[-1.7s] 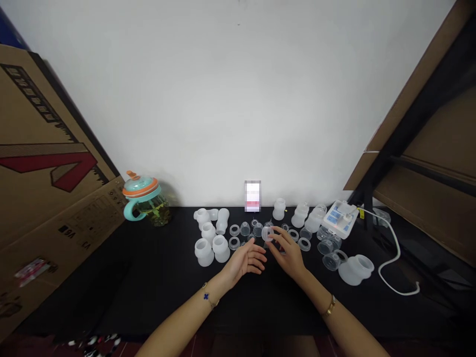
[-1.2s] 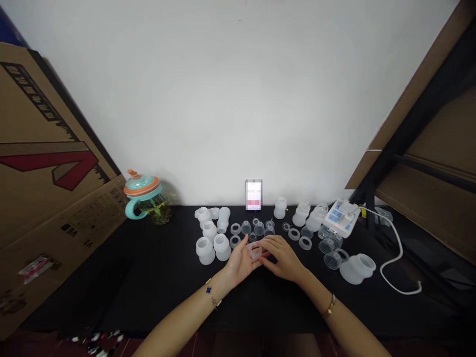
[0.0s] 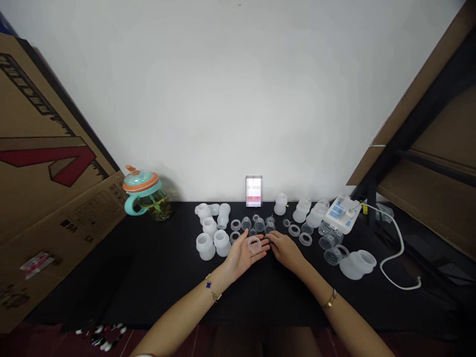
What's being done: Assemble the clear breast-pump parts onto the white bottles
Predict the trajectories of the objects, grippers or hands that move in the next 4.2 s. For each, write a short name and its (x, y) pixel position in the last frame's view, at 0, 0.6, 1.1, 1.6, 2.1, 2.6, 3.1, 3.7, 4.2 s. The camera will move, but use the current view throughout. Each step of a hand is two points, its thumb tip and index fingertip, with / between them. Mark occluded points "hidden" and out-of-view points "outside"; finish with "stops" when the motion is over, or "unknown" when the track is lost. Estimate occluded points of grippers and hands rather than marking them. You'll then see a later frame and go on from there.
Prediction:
translucent white screw ring: (254, 245) (254, 245) (250, 241) (250, 240) (250, 239) (250, 236) stops
left hand: (247, 227)/(263, 235) (248, 228)/(261, 235) (244, 226)/(258, 232) (243, 225)/(256, 231) (248, 232)/(255, 229) (255, 246)/(255, 226) (246, 227)/(260, 236) (243, 224)/(257, 239) (244, 224)/(257, 238)
right hand: (274, 242)/(264, 239) (278, 228)/(276, 218) (277, 230)/(272, 227) (277, 230)/(270, 228) (273, 237)/(270, 225) (271, 237)/(270, 226) (273, 231)/(271, 229) (277, 223)/(272, 234) (278, 223)/(272, 234)

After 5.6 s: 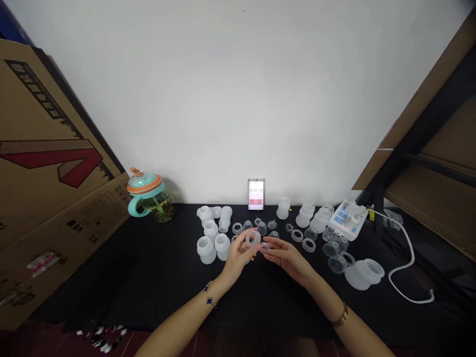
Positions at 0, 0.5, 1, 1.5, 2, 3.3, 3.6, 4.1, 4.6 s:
translucent white screw ring: (253, 238) (258, 245) (262, 248) (263, 250) (263, 251) (264, 252) stops
left hand: (260, 244)/(257, 230) (265, 252)/(263, 236) (265, 256)/(265, 239) (264, 258)/(266, 242) (263, 259)/(267, 239) (264, 253)/(267, 244) (263, 251)/(269, 247) (264, 251)/(269, 249) (262, 247)/(265, 247)
right hand: (268, 250)/(264, 239) (272, 239)/(264, 239) (274, 234)/(264, 238) (275, 234)/(265, 238) (272, 241)/(265, 238) (269, 246)/(265, 238) stops

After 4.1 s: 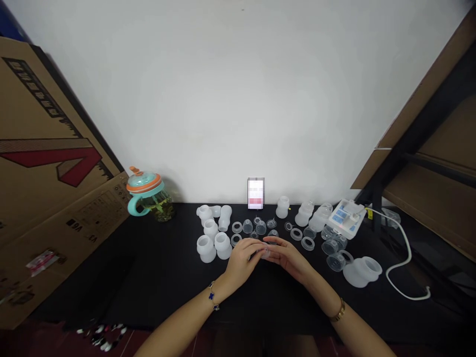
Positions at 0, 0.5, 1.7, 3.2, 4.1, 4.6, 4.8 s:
translucent white screw ring: (265, 253) (264, 253) (265, 242) (264, 247) stops
left hand: (263, 250)/(268, 248) (262, 245)/(265, 246) (262, 250)/(261, 237) (259, 251)/(260, 242) stops

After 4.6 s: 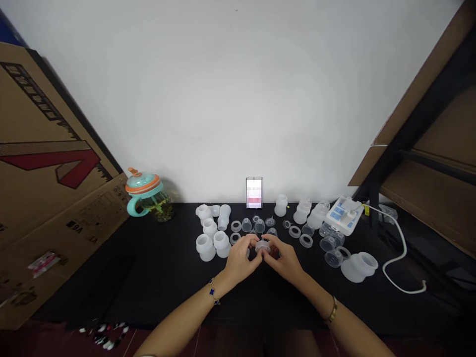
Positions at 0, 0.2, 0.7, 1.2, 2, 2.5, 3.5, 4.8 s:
left hand: (259, 250)/(260, 243) (258, 250)/(259, 242) (258, 250)/(259, 246) (258, 250)/(259, 246) (258, 250)/(259, 246) (263, 249)/(262, 237) (261, 247)/(261, 247) (259, 249)/(253, 254)
right hand: (264, 251)/(261, 237) (264, 251)/(261, 238) (265, 251)/(261, 238) (265, 250)/(261, 239) (264, 250)/(261, 238) (266, 242)/(263, 238) (263, 247)/(261, 250) (263, 249)/(264, 251)

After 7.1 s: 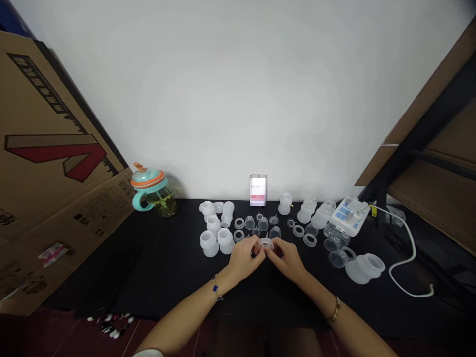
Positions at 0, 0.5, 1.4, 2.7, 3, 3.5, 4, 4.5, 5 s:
right hand: (266, 248)/(272, 255) (267, 246)/(266, 240) (266, 247)/(264, 245) (266, 248)/(269, 251) stops

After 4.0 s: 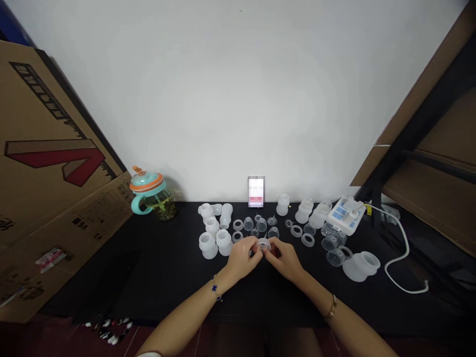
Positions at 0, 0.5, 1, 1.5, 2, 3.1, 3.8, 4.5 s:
left hand: (258, 246)/(255, 254) (259, 247)/(255, 254) (258, 248)/(254, 253) (258, 247)/(253, 253) (264, 247)/(260, 252) (264, 246)/(264, 247) (264, 246)/(260, 252) (264, 247)/(258, 252)
right hand: (265, 249)/(266, 251) (264, 249)/(266, 251) (264, 249)/(265, 251) (264, 249)/(263, 248) (269, 241)/(265, 235) (266, 246)/(271, 252) (265, 246)/(270, 253) (265, 247)/(267, 251)

